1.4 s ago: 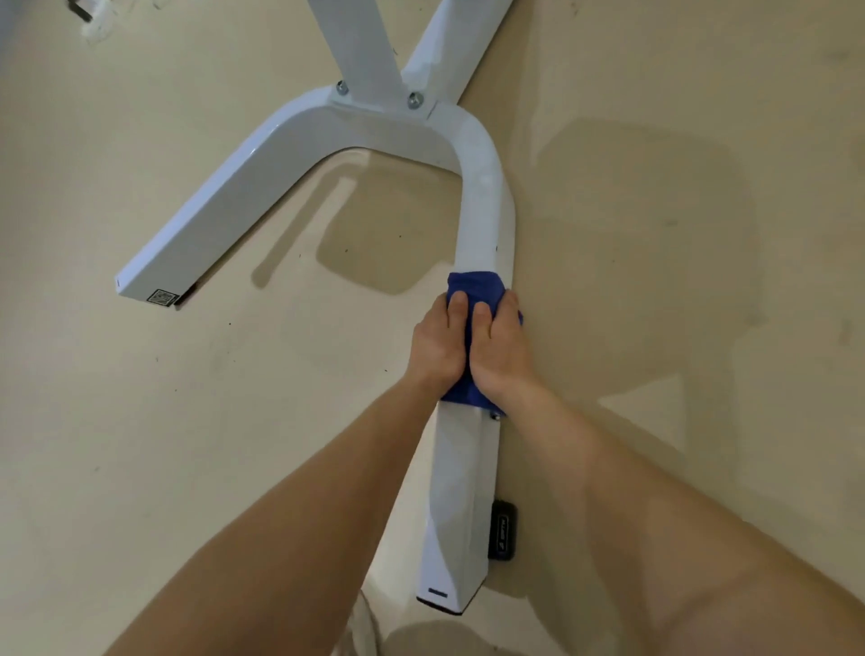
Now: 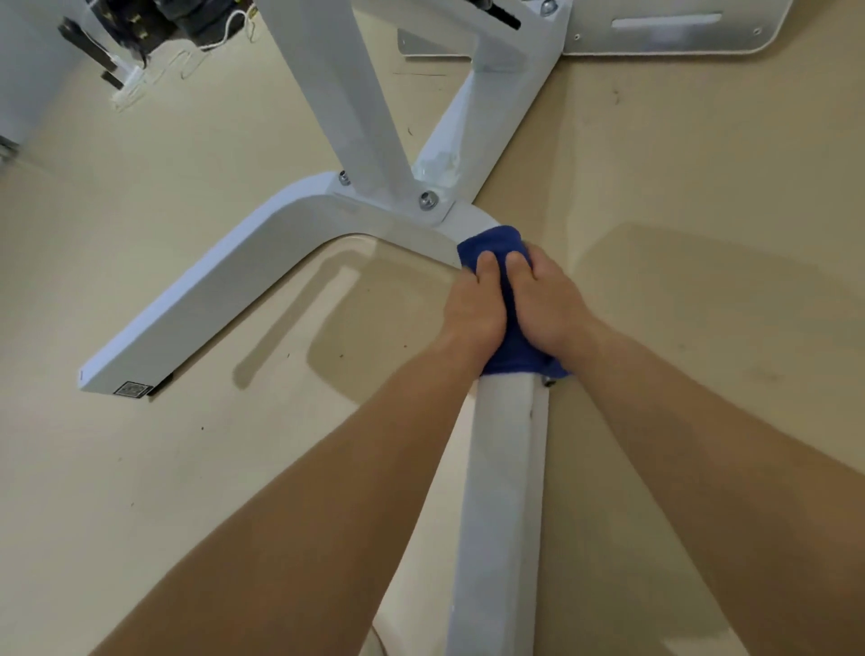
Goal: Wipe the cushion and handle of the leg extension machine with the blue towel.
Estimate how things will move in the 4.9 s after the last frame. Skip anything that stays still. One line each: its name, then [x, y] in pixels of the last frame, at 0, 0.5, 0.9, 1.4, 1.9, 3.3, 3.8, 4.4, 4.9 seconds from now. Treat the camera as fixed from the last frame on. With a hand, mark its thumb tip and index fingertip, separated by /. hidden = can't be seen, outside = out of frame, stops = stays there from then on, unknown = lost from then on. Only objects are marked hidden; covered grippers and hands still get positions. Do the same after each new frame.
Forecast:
blue towel: [507, 298] [491, 266] [496, 348] [515, 348] [338, 229] [438, 257] [486, 304] hidden hidden
left hand: [483, 252]/[503, 278] [464, 223]/[463, 244] [477, 317]/[496, 318] [512, 306]/[518, 297] [354, 256]/[354, 240] [412, 229]/[423, 242] [493, 319]/[519, 313] unknown
right hand: [512, 254]/[490, 256] [479, 216]/[468, 238] [507, 317]/[499, 276] [505, 277]/[479, 305] [510, 301]/[519, 247] [508, 302]/[520, 247] [519, 324]/[527, 273] unknown

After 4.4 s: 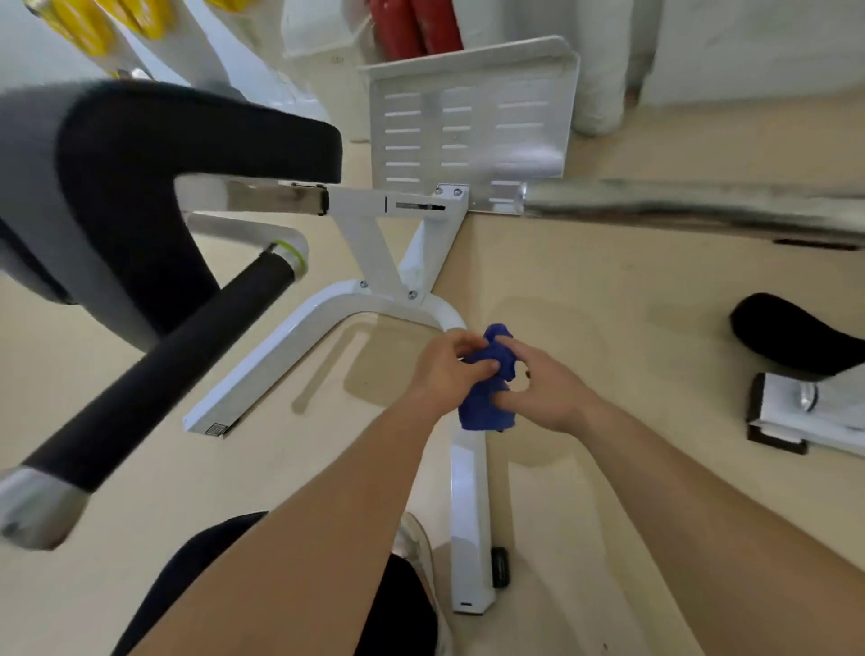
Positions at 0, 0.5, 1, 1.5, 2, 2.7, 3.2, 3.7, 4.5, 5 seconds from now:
blue towel: [487, 379] [741, 637] hidden hidden hidden outside outside outside outside [418, 94]
left hand: [493, 365]/[487, 347] [553, 447]/[584, 422] unknown

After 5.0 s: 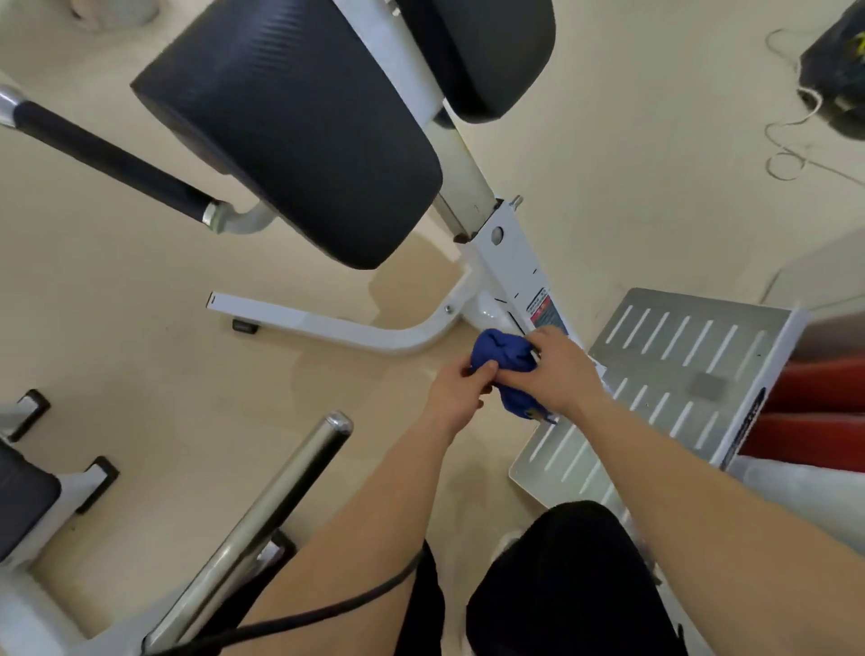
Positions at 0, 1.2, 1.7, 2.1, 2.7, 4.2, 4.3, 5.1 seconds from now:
blue towel: [503, 360] [480, 250] [473, 248] [461, 238] [449, 216] [507, 296] [508, 297] [536, 349]
left hand: [493, 364]/[495, 364] [463, 254]/[466, 240] [455, 251]/[465, 240] [439, 243]/[455, 238] [437, 223]/[441, 243] [493, 300]/[500, 313] [494, 300]/[504, 310] [523, 344]/[529, 344]
right hand: [491, 374]/[522, 364] [484, 263]/[500, 237] [478, 256]/[491, 220] [468, 245]/[476, 212] [450, 219]/[459, 184] [505, 299]/[521, 273] [505, 300]/[523, 274] [542, 352]/[555, 331]

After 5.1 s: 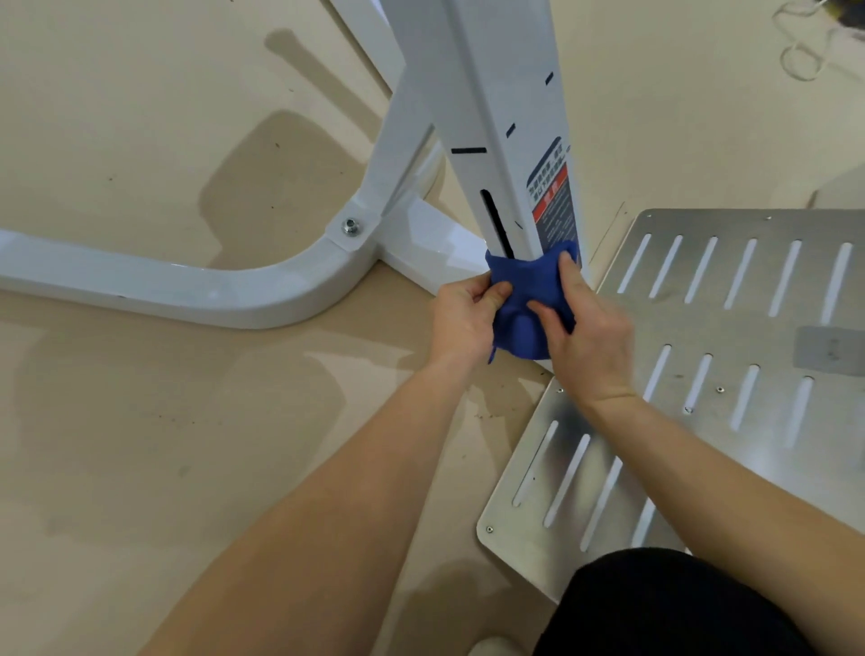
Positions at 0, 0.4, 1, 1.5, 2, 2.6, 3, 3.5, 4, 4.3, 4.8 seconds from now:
blue towel: [530, 295] [532, 314] [546, 337] [538, 334] [537, 354] [437, 274] [437, 246] [436, 246] [481, 295] [438, 264] [416, 267]
left hand: [503, 287]/[515, 286] [506, 312]/[519, 321] [516, 319]/[533, 321] [516, 317]/[512, 315] [524, 341]/[515, 343] [409, 263]/[404, 249] [413, 281]/[420, 243] [419, 281]/[426, 248] [460, 318]/[480, 290] [417, 282]/[431, 256] [414, 294]/[393, 268]
right hand: [542, 301]/[568, 255] [549, 321]/[568, 280] [546, 330]/[574, 301] [544, 329]/[566, 303] [548, 354]/[568, 336] [458, 292]/[479, 255] [433, 303]/[453, 262] [434, 293]/[457, 254] [457, 364]/[496, 318] [444, 328]/[465, 284] [435, 288]/[428, 251]

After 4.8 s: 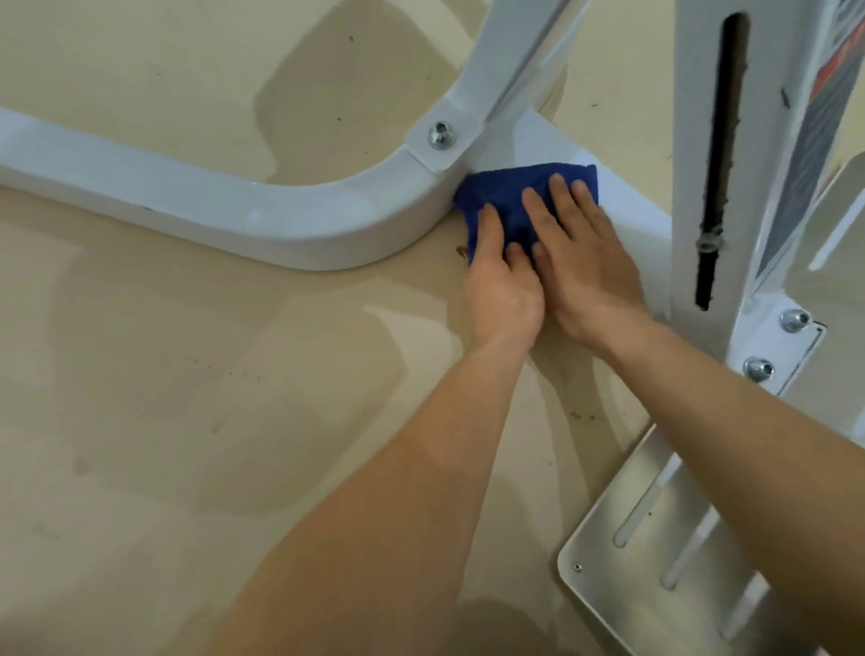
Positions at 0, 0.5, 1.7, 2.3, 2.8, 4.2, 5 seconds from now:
blue towel: [518, 206] [542, 228] [643, 355] [623, 332] [540, 233] [410, 195] [390, 210]
left hand: [511, 244]/[485, 205] [520, 264]/[511, 224] [615, 334]/[629, 336] [606, 314]/[615, 307] [528, 238]/[511, 220] [370, 243]/[378, 186] [348, 237]/[353, 182]
right hand: [540, 238]/[536, 185] [570, 275]/[569, 215] [628, 415]/[669, 366] [614, 411]/[648, 357] [552, 262]/[564, 212] [414, 267]/[450, 205] [381, 281]/[414, 226]

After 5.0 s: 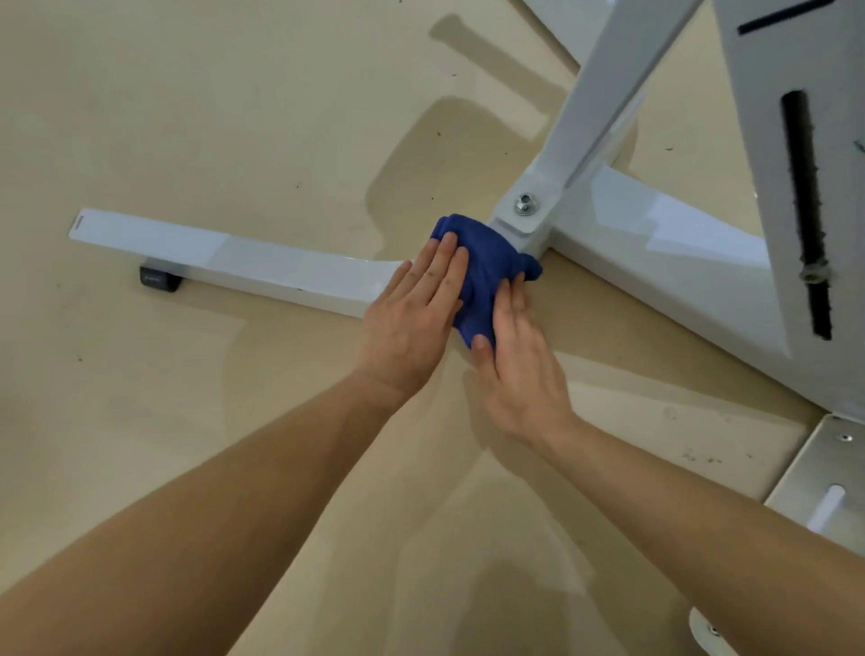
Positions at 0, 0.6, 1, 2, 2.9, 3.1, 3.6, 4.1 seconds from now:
blue towel: [482, 271] [416, 272] [378, 276] [365, 289] [420, 313] [450, 354] [600, 463] hidden
left hand: [449, 296]/[451, 251] [405, 305]/[379, 262] [349, 309]/[334, 273] [388, 319]/[346, 297] [385, 373]/[392, 357] [404, 393]/[404, 377] [479, 515]/[472, 478] unknown
right hand: [479, 332]/[504, 281] [442, 296]/[433, 242] [401, 303]/[394, 251] [412, 309]/[371, 279] [491, 308]/[462, 298] [505, 346]/[481, 326] [717, 419]/[702, 443] unknown

